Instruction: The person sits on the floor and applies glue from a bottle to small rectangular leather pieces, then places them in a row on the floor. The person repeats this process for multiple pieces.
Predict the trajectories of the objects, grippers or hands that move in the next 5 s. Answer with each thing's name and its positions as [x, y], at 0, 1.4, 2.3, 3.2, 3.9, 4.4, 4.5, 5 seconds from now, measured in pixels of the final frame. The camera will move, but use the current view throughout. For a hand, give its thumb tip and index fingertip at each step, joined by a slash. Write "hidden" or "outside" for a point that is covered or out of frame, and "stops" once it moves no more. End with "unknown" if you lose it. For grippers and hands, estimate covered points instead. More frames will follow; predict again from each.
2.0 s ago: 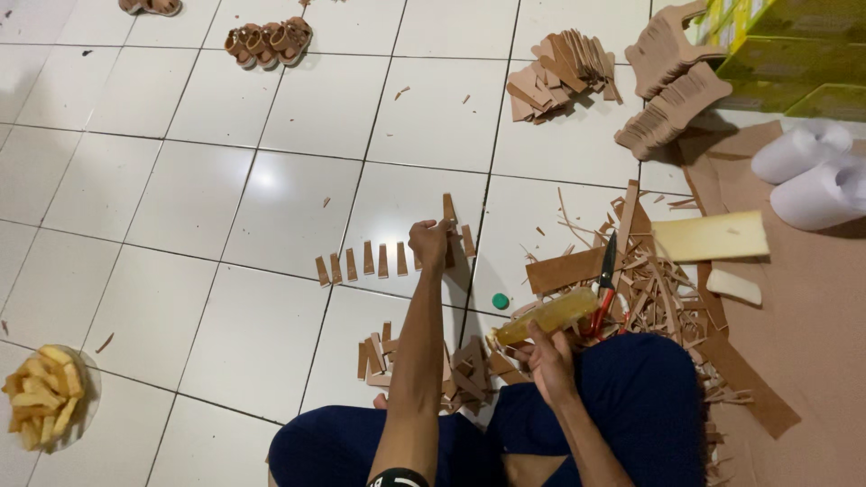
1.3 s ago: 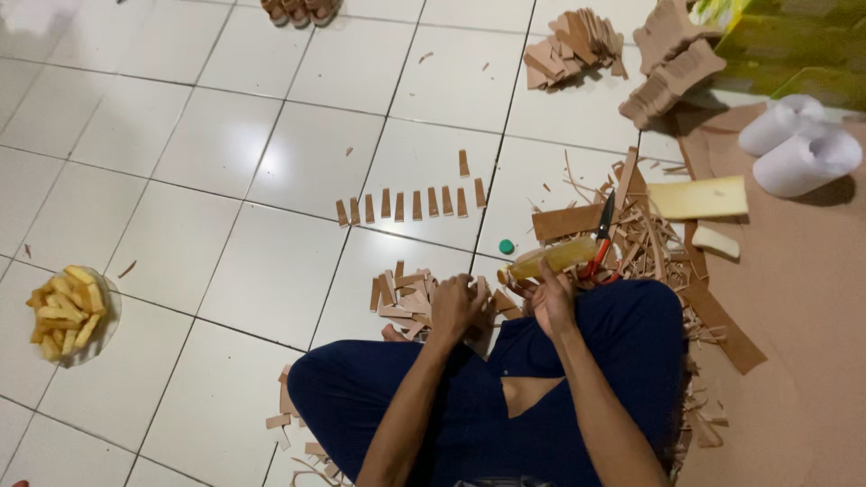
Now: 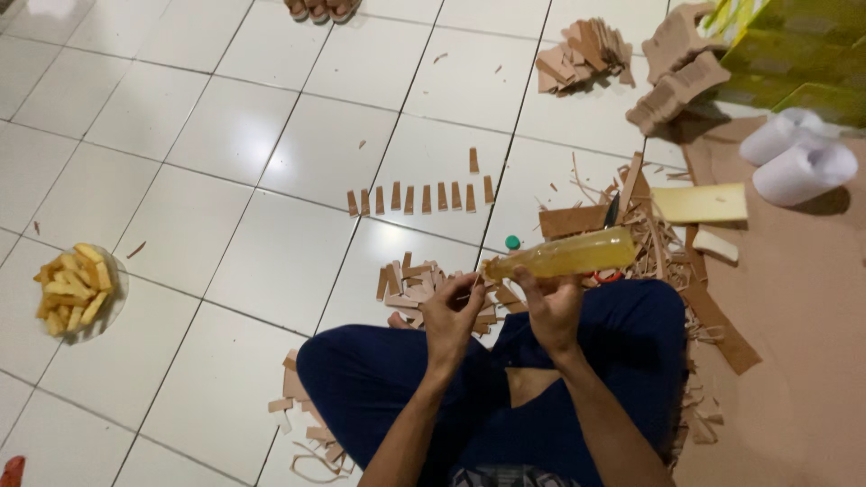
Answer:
clear bottle of yellow glue: [564, 256] [583, 266] [572, 253] [584, 254] [582, 274] [565, 257] [563, 246] [568, 252]
small brown leather strip: [480, 276] [481, 257] [455, 200] [457, 159] stops
left hand: [482, 287]/[478, 274] [473, 278]/[468, 266] [448, 221]/[444, 211] [448, 194]/[441, 199] [483, 271]/[479, 268] [484, 312]/[476, 278] [480, 306]/[473, 279] [480, 292]/[477, 280]
right hand: [518, 268]/[522, 256] [533, 273]/[542, 259] [551, 260]/[544, 257] [605, 249]/[587, 242] [593, 281]/[562, 272] [559, 262]/[538, 259] [544, 254]/[533, 245] [515, 271]/[527, 252]

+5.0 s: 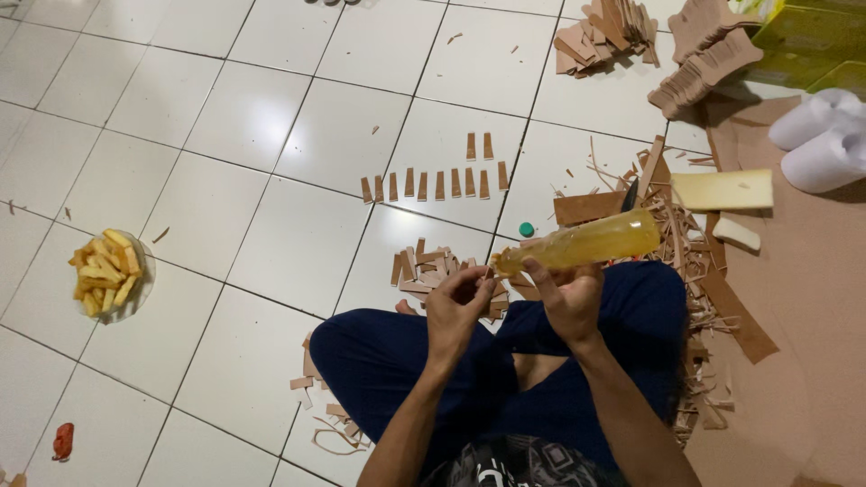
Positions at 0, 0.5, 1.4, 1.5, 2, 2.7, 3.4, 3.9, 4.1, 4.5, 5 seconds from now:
clear bottle of yellow glue: [582, 243] [579, 252] [601, 260] [597, 260] [592, 252] [597, 249] [586, 242] [590, 247] [585, 246] [577, 243] [589, 255]
small brown leather strip: [487, 275] [472, 282] [492, 250] [496, 247] [506, 243] [453, 152] [455, 144] stops
small brown leather strip: hidden hidden hidden hidden hidden hidden hidden [481, 264] [496, 275] [494, 277] [474, 265]
left hand: [493, 281]/[490, 269] [468, 273]/[472, 261] [485, 271]/[482, 256] [491, 272]/[490, 257] [504, 274]/[498, 257] [454, 166]/[439, 163] [455, 226]/[446, 226] [477, 268]/[477, 261] [488, 278]/[489, 268] [490, 287]/[494, 272] [481, 280]/[481, 265]
right hand: [528, 262]/[540, 243] [575, 251]/[557, 241] [546, 269]/[558, 245] [536, 269]/[551, 245] [532, 261]/[552, 243] [567, 261]/[577, 245] [563, 251]/[563, 245] [559, 252]/[568, 240] [541, 257]/[557, 241] [528, 263]/[544, 250] [562, 263]/[557, 253]

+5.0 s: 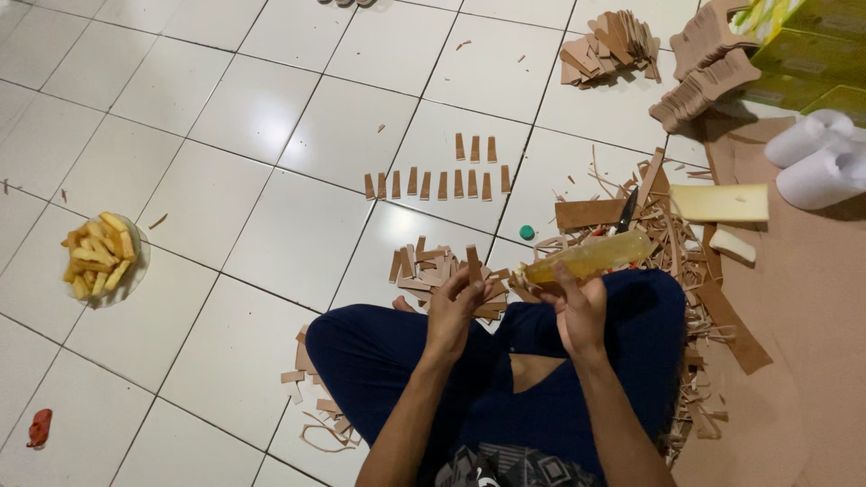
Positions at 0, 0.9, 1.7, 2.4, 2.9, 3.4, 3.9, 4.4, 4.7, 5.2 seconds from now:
clear bottle of yellow glue: [589, 257] [584, 270] [568, 258] [561, 267] [545, 251] [511, 248] [494, 253] [508, 260] [521, 271] [570, 252]
small brown leather strip: [474, 264] [496, 252] [488, 207] [446, 147] stops
small brown leather strip: hidden hidden hidden hidden hidden [459, 258] [439, 281] [446, 294] [439, 305] [465, 282]
left hand: [480, 279]/[480, 265] [490, 278]/[488, 264] [478, 231]/[478, 222] [435, 164]/[421, 168] [432, 259]/[432, 247] [457, 263]/[449, 245] [444, 292]/[440, 281] [459, 299]/[452, 291] [451, 305]/[450, 292] [470, 292]/[466, 275]
right hand: [562, 264]/[556, 255] [533, 274]/[543, 257] [544, 265]/[553, 252] [542, 274]/[541, 264] [537, 257]/[526, 257] [509, 245]/[490, 250] [497, 252]/[475, 253] [515, 254]/[491, 264] [539, 257]/[510, 267] [526, 265]/[531, 248]

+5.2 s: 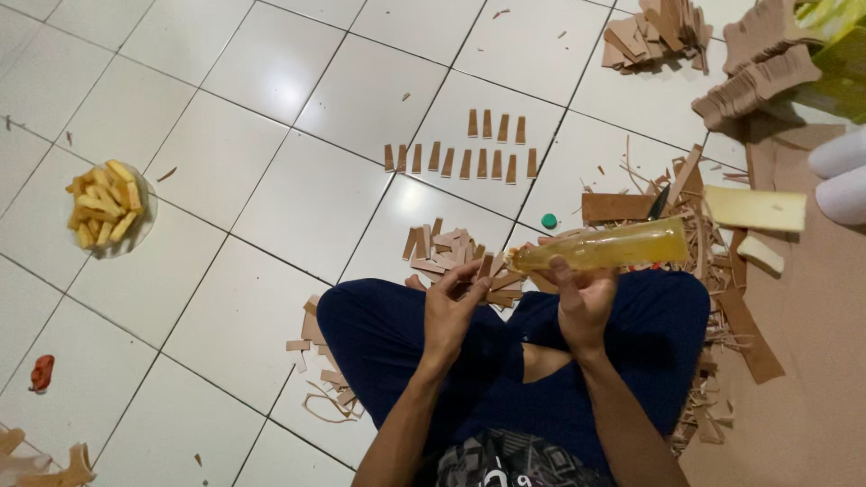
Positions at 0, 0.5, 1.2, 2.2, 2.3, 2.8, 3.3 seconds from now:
clear bottle of yellow glue: [602, 248] [598, 236] [588, 257] [598, 261] [596, 261] [580, 256] [578, 279]
small brown leather strip: [484, 268] [496, 270] [491, 239] [514, 238] [513, 239] [472, 166] [455, 132]
left hand: [489, 278]/[485, 260] [499, 287]/[496, 264] [481, 259]/[472, 246] [509, 267]/[503, 253] [510, 269]/[506, 255] [470, 189]/[465, 176] [452, 139]/[436, 134]
right hand: [553, 256]/[560, 239] [548, 250]/[565, 230] [589, 257]/[567, 249] [543, 260]/[559, 239] [541, 260]/[557, 240] [542, 260]/[541, 257] [547, 278]/[546, 273]

